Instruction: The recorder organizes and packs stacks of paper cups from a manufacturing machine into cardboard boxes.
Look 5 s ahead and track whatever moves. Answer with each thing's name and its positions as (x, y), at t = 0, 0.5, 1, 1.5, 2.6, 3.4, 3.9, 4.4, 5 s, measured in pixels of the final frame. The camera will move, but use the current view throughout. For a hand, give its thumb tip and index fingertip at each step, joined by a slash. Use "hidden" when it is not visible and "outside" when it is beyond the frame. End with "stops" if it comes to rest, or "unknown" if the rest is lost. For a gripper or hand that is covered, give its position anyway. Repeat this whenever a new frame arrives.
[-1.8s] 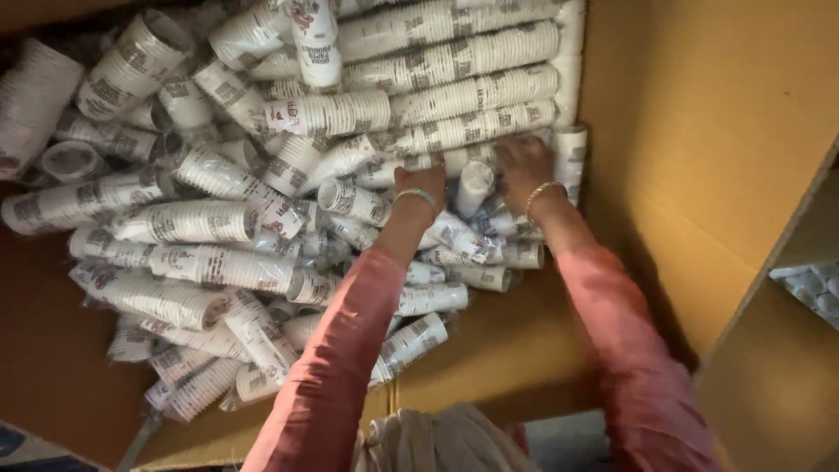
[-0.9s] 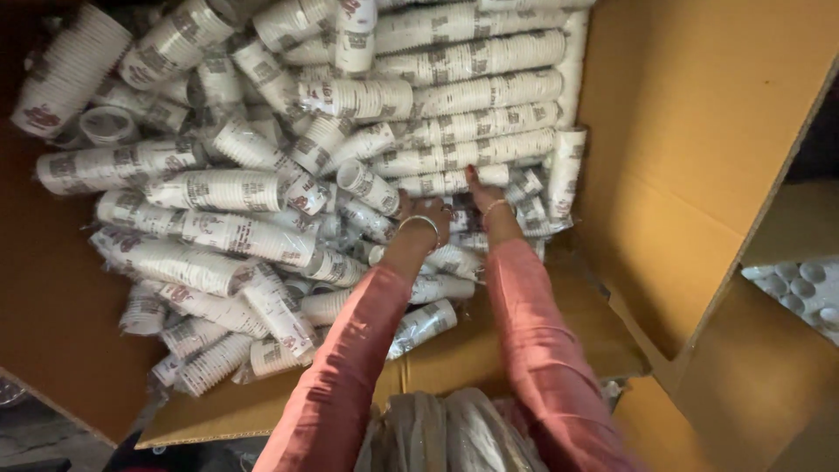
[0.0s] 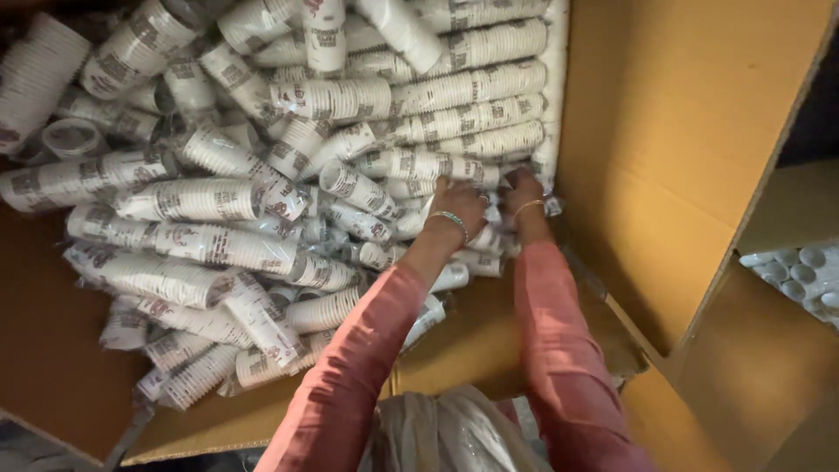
wrapped sleeve of paper cups: (543, 194) (535, 170) (507, 176) (491, 174) (500, 153) stops
wrapped sleeve of paper cups: hidden hidden hidden hidden hidden (522, 280) (532, 175) (520, 168) (514, 180)
left hand: (479, 228)/(475, 210) (469, 233)/(461, 230) (472, 239)/(465, 231) (460, 252)/(457, 239) (450, 233)/(454, 220) (466, 256)/(460, 253) (479, 271)/(455, 262) stops
right hand: (502, 187)/(510, 174) (557, 172)/(569, 166) (539, 163)/(540, 159) (504, 170)/(517, 156) (476, 197)/(466, 184) (493, 301)/(485, 298) (519, 185)/(529, 181) (501, 181)/(491, 189) (521, 174)/(514, 190)

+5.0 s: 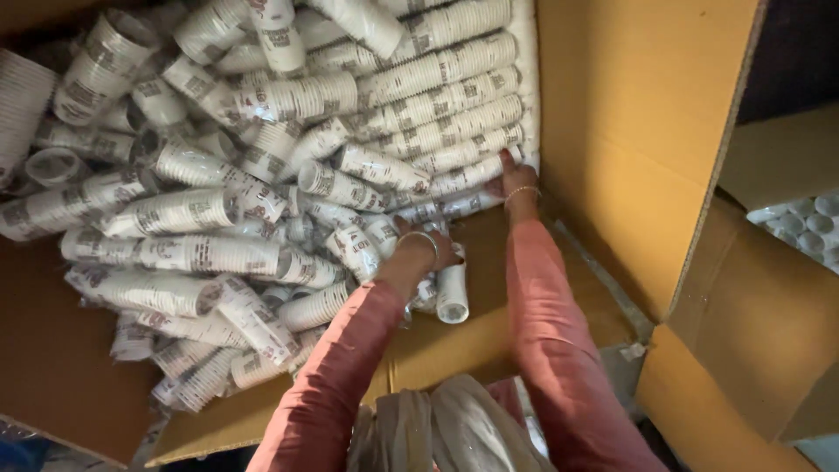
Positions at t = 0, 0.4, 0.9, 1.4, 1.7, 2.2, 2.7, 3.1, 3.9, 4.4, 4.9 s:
wrapped sleeve of paper cups: (383, 168) (383, 168) (383, 168) (383, 168) (383, 168) (383, 168) (383, 168) (371, 135) (373, 165) (373, 165) (387, 156)
wrapped sleeve of paper cups: (451, 285) (451, 285) (451, 285) (451, 285) (451, 285) (451, 285) (451, 285) (451, 285) (429, 247) (422, 195) (416, 200)
left hand: (464, 261)/(446, 245) (467, 268)/(454, 244) (460, 266)/(466, 245) (459, 277)/(457, 245) (452, 273)/(454, 246) (455, 266)/(457, 240) (451, 273)/(454, 253) (449, 282)/(445, 250) (435, 207)/(431, 202) (448, 226)/(451, 217) (384, 175)/(382, 153)
right hand: (507, 149)/(501, 166) (514, 196)/(515, 196) (516, 13)/outside (463, 31)/outside (495, 170)/(492, 159) (463, 197)/(464, 193) (449, 189)/(440, 178) (395, 167)/(398, 142) (471, 189)/(477, 192) (464, 195)/(473, 186) (451, 199)/(458, 187)

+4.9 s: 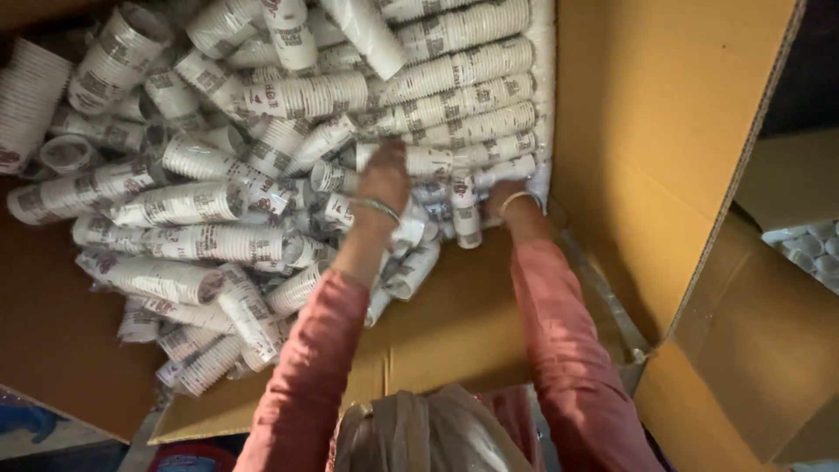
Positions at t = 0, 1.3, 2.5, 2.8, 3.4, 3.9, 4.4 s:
wrapped sleeve of paper cups: (406, 160) (397, 145) (397, 145) (397, 145) (397, 145) (397, 145) (385, 159)
wrapped sleeve of paper cups: hidden hidden (571, 198) (536, 206) (504, 211) (480, 206) (523, 223)
left hand: (400, 177)/(400, 154) (463, 222)/(465, 219) (450, 210)/(442, 210) (485, 215)/(480, 208) (465, 228)/(463, 224) (454, 236)/(454, 236) (447, 226)/(424, 196)
right hand: (467, 207)/(476, 195) (485, 215)/(474, 206) (549, 193)/(574, 185) (551, 191)/(557, 190) (516, 189)/(515, 199) (500, 214)/(509, 206) (420, 157)/(405, 133)

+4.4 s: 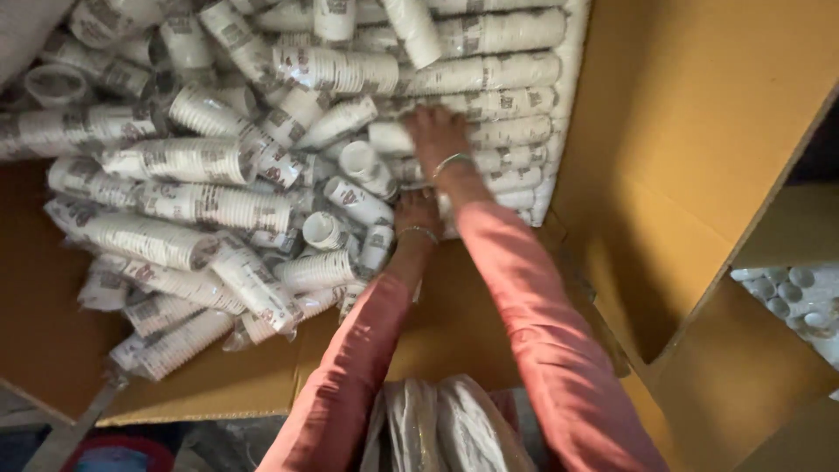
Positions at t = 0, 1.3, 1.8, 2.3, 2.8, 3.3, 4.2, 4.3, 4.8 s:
wrapped sleeve of paper cups: (406, 135) (476, 277) (476, 277) (476, 277) (476, 277) (476, 277) (476, 277) (476, 277) hidden
wrapped sleeve of paper cups: (413, 28) (413, 28) (413, 28) (413, 28) (413, 28) (413, 28) (413, 28) (413, 28) outside
wrapped sleeve of paper cups: (337, 71) (337, 71) (337, 71) (337, 71) (357, 81) (435, 177) (465, 169) (471, 189) (438, 240)
wrapped sleeve of paper cups: hidden (394, 183) (290, 154) (346, 189) (516, 268) (516, 268) (516, 268) (516, 268) hidden
left hand: (442, 216)/(423, 184) (425, 202)/(431, 178) (299, 105)/(267, 104) (361, 134)/(335, 133) (376, 99)/(362, 69) (377, 154)/(401, 115) (429, 167)/(414, 168) (432, 177)/(415, 171) (363, 132)/(357, 112)
right hand: (428, 144)/(415, 119) (442, 190)/(446, 173) (392, 183)/(421, 144) (451, 200)/(450, 151) (421, 251)/(420, 229) (465, 212)/(480, 178) (514, 176)/(510, 161) (508, 184)/(514, 160) (414, 24)/outside

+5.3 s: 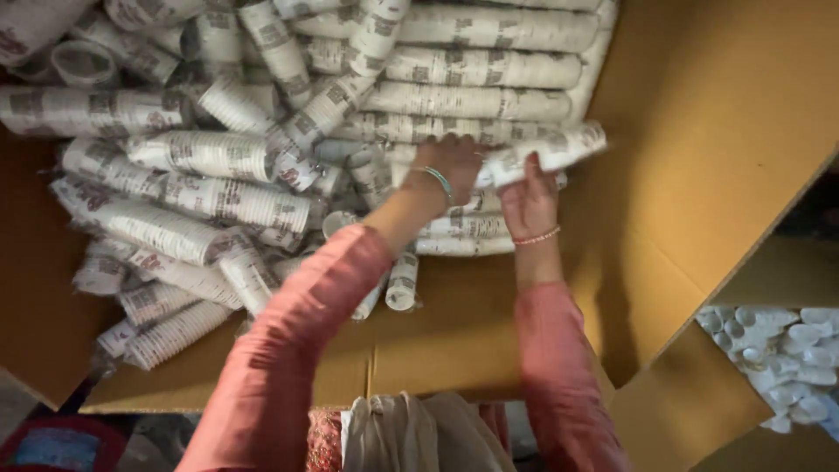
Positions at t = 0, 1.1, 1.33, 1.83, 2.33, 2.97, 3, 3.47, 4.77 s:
wrapped sleeve of paper cups: (544, 153) (442, 218) stops
wrapped sleeve of paper cups: (419, 160) (410, 174) (429, 191) (483, 173) stops
wrapped sleeve of paper cups: (376, 33) (376, 33) (376, 33) (376, 33) (442, 79) (459, 178) stops
left hand: (469, 189)/(474, 157) (394, 158)/(380, 134) (406, 171)/(399, 171) (397, 125)/(393, 112) (387, 155)/(371, 111) (449, 125)/(460, 107) (434, 117)/(442, 103) (421, 156)/(381, 103) (357, 218)/(348, 188)
right hand: (532, 163)/(520, 151) (471, 268)/(480, 233) (478, 247)/(499, 220) (526, 141)/(549, 114) (463, 69)/(478, 46) (542, 144)/(543, 141) (536, 134)/(536, 131) unknown

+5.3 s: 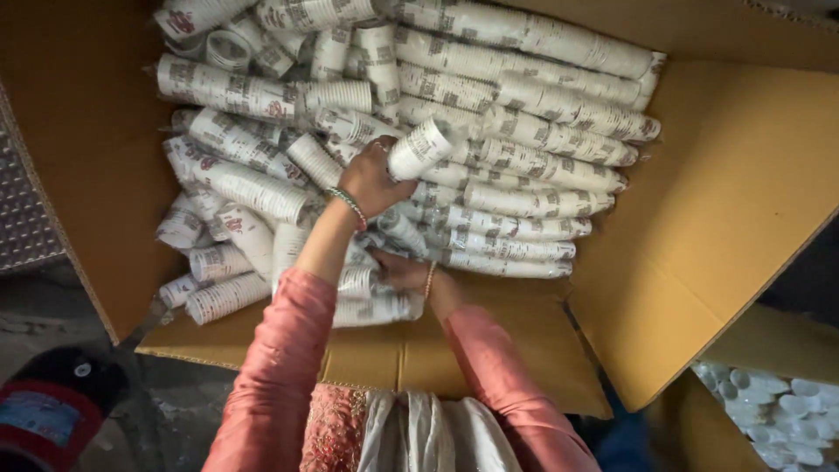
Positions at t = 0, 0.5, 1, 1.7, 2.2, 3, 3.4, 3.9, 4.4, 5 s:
wrapped sleeve of paper cups: (361, 278) (545, 155) (447, 132) (503, 20) (503, 20) (503, 20) (503, 20) (492, 23) (495, 22) (507, 31)
wrapped sleeve of paper cups: (419, 148) (435, 199) (362, 134) (386, 89) (405, 158) outside outside outside outside outside
left hand: (410, 186)/(392, 145) (422, 234)/(409, 192) (475, 196)/(458, 171) (404, 136)/(376, 113) (379, 199)/(384, 150) outside (441, 32)/(421, 8) (427, 36)/(411, 22) (422, 32)/(404, 20) (414, 47)/(397, 38)
right hand: (373, 278)/(365, 248) (520, 177)/(507, 153) (453, 162)/(472, 119) (366, 230)/(369, 210) (476, 187)/(468, 144) (561, 27)/outside (551, 34)/outside (558, 21)/outside (564, 6)/outside (521, 83)/(521, 74)

